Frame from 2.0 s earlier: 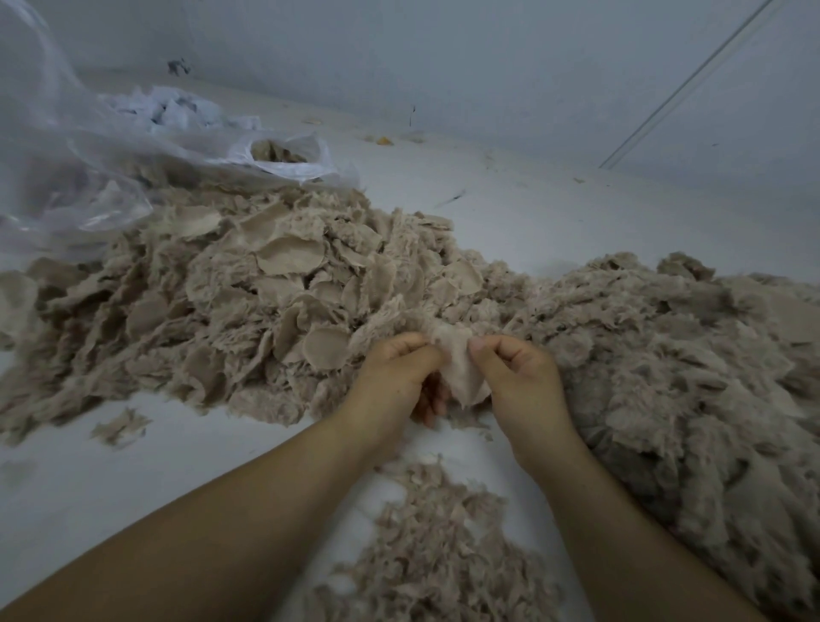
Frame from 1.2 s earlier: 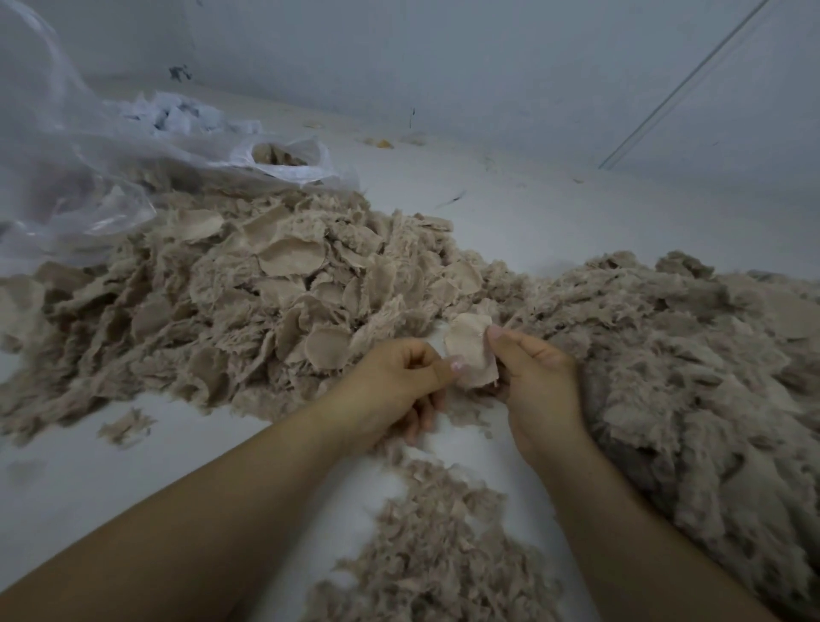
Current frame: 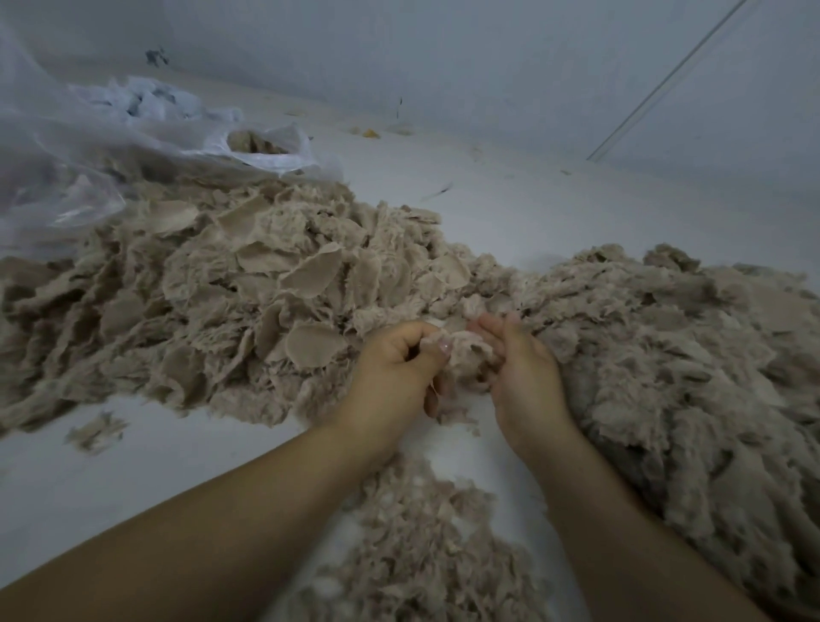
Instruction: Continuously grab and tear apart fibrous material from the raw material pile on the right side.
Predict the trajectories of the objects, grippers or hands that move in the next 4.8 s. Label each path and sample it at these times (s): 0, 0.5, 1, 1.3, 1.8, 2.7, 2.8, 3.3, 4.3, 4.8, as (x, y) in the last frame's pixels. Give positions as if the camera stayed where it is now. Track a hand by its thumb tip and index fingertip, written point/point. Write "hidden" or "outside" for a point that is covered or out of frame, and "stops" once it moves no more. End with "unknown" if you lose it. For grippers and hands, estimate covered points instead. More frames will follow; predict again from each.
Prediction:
beige fibrous piece: (466, 355) (444, 346) (448, 348) (453, 340) (475, 317) (473, 317) (472, 318) (473, 338) (436, 341) hidden
left hand: (445, 339)/(458, 366) (456, 335)/(452, 349) (445, 360)/(437, 372) (472, 374)/(467, 392) (467, 471)/(474, 481) (453, 458)/(472, 458) (456, 437)/(473, 424) (455, 325)/(456, 339) (401, 317)/(400, 361) (365, 348)/(379, 341)
right hand: (507, 312)/(473, 315) (461, 333)/(451, 346) (455, 337)/(451, 353) (468, 336)/(458, 360) (489, 318)/(482, 328) (487, 324)/(480, 325) (487, 325)/(479, 326) (464, 337)/(468, 353) (472, 332)/(458, 350) (525, 318)/(499, 321)

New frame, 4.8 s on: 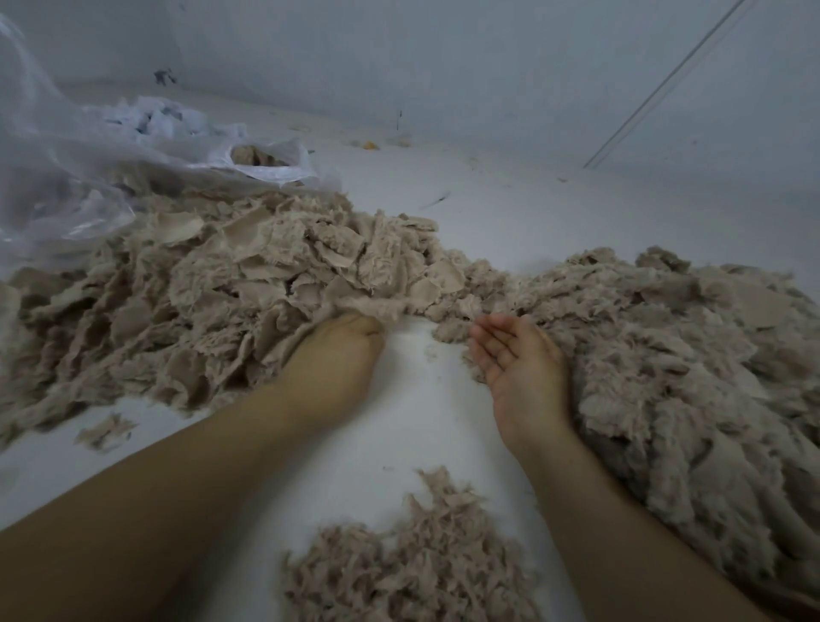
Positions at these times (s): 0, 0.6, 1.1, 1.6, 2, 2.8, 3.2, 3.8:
beige fibrous piece: hidden hidden (471, 314) (454, 343) (436, 351) (432, 363) (380, 331) (349, 351)
left hand: (363, 351)/(377, 344) (396, 357)/(398, 361) (468, 345)/(465, 344) (440, 347)/(450, 360) (428, 348)/(449, 354) (435, 352)/(446, 364) (367, 312)/(372, 322) (497, 362)/(493, 367)
right hand: (517, 319)/(491, 322) (509, 324)/(485, 323) (508, 323)/(484, 314) (490, 328)/(483, 313) (446, 343)/(440, 349) (454, 335)/(442, 354) (506, 322)/(485, 328) (542, 318)/(507, 309)

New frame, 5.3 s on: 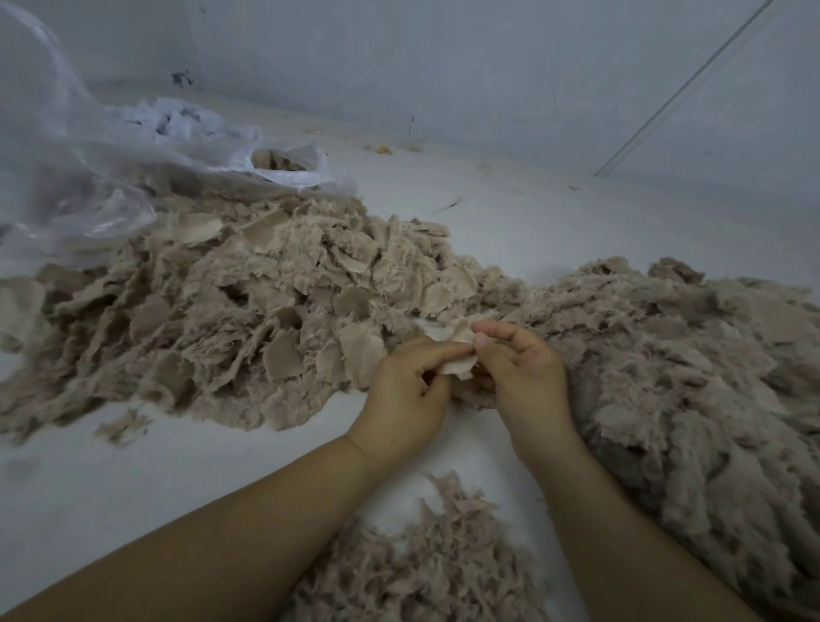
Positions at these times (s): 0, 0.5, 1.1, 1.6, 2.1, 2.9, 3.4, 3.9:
beige fibrous piece: (459, 353) (444, 360) (425, 348) (348, 364) (348, 364) hidden hidden hidden
beige fibrous piece: hidden hidden hidden (479, 381) (477, 384) (451, 364) stops
left hand: (439, 367)/(467, 343) (427, 336)/(431, 366) (398, 323)/(400, 348) (448, 379)/(451, 369) (441, 390)/(444, 400) (416, 353)/(424, 351) (437, 356)/(434, 378) (431, 358)/(427, 379)
right hand: (476, 336)/(470, 331) (462, 345)/(463, 328) (468, 347)/(470, 327) (502, 349)/(493, 330) (520, 335)/(497, 329) (454, 349)/(445, 351) (464, 338)/(460, 331) (484, 330)/(476, 335)

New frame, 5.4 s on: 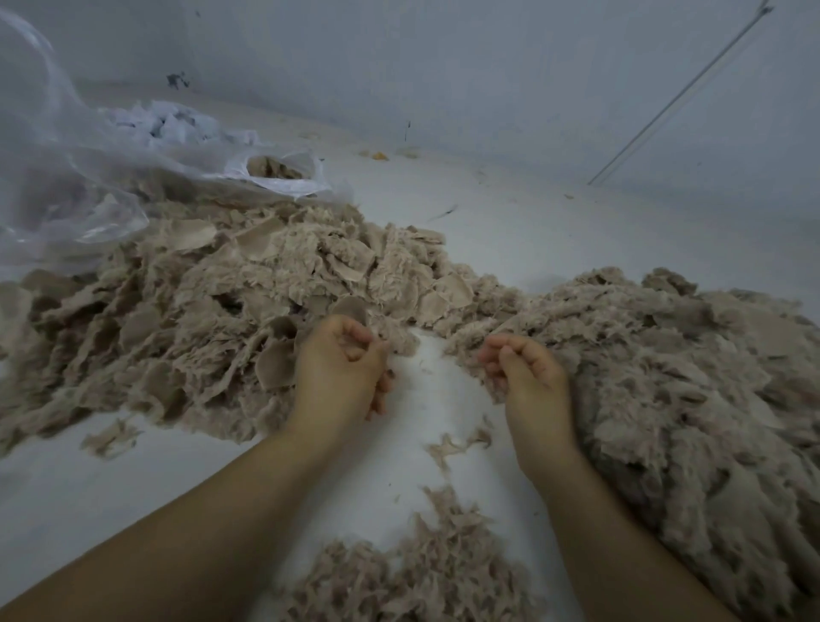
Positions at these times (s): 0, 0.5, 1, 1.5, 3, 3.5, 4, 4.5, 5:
beige fibrous piece: hidden hidden (504, 378) (466, 384) (448, 380) (440, 386) (443, 387) (434, 373) (443, 373)
left hand: (375, 342)/(367, 344) (455, 486)/(459, 474) (494, 389)/(496, 383) (436, 363)/(444, 376) (449, 345)/(444, 362) (427, 343)/(431, 364) (435, 347)/(425, 370) (432, 341)/(442, 370) (433, 336)/(427, 382)
right hand: (503, 349)/(486, 343) (550, 331)/(532, 320) (540, 338)/(517, 329) (499, 333)/(476, 347) (461, 355)/(454, 376) (437, 369)/(441, 379) (451, 355)/(449, 379) (466, 355)/(459, 372) (456, 357)/(460, 390)

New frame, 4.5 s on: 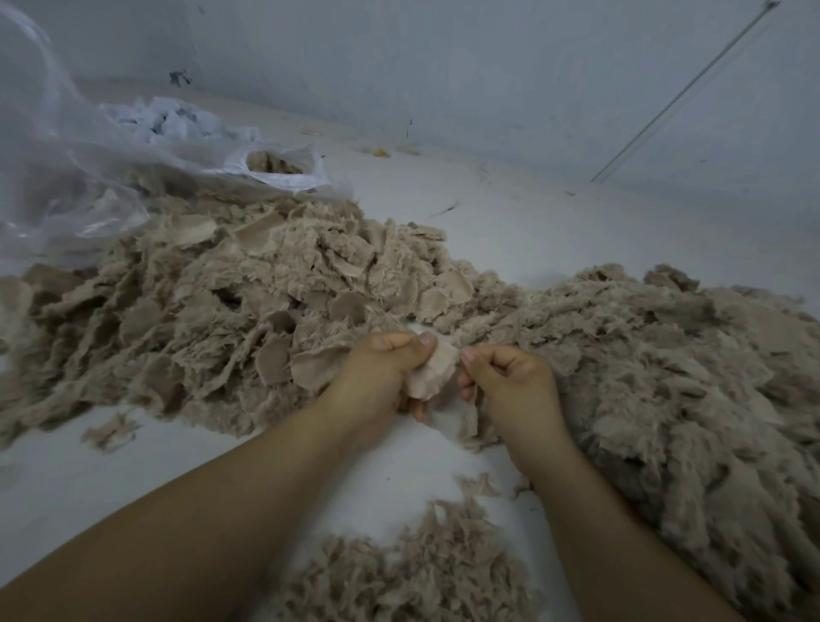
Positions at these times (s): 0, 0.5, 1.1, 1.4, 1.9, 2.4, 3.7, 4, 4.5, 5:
beige fibrous piece: hidden hidden (466, 376) (468, 371) (452, 370) (448, 362) (454, 360) (444, 360) hidden hidden
left hand: (431, 336)/(441, 366) (432, 331)/(426, 377) (480, 390)/(439, 378) (471, 384)/(448, 391) (450, 381)/(425, 382) (458, 384)/(432, 372) (431, 348)/(423, 369) (423, 333)/(412, 355) (349, 343)/(359, 329) (478, 422)/(475, 418)
right hand: (465, 350)/(458, 368) (455, 352)/(459, 386) (478, 354)/(461, 338) (472, 346)/(449, 335) (492, 342)/(470, 337) (449, 352)/(448, 366) (461, 360)/(464, 339) (462, 356)/(465, 343) (447, 401)/(429, 389) (526, 341)/(518, 329)

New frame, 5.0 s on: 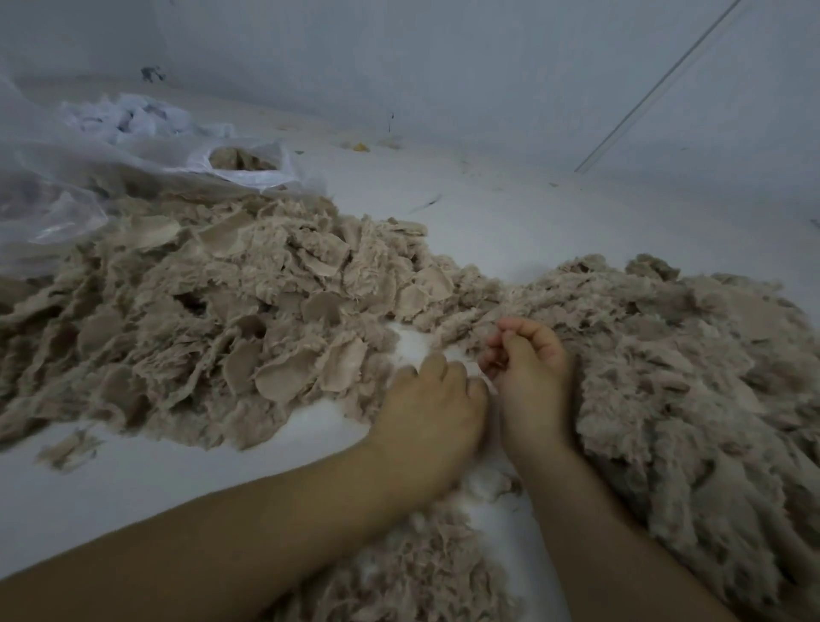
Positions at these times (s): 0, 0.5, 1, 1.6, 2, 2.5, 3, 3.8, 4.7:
beige fibrous piece: hidden (465, 327) (460, 393) (424, 365) (421, 345) (446, 361) (441, 387) (431, 371) hidden
left hand: (459, 422)/(456, 418) (452, 336)/(448, 340) (415, 388)/(407, 402) (400, 349)/(402, 349) (385, 334)/(381, 340) (414, 348)/(420, 323) (433, 369)/(434, 378) (423, 339)/(414, 361) (324, 328)/(337, 316)
right hand: (506, 338)/(498, 326) (505, 324)/(485, 312) (494, 323)/(479, 320) (449, 357)/(427, 341) (452, 348)/(444, 327) (459, 331)/(434, 342) (452, 341)/(430, 359) (445, 338)/(431, 353) (449, 352)/(439, 331)

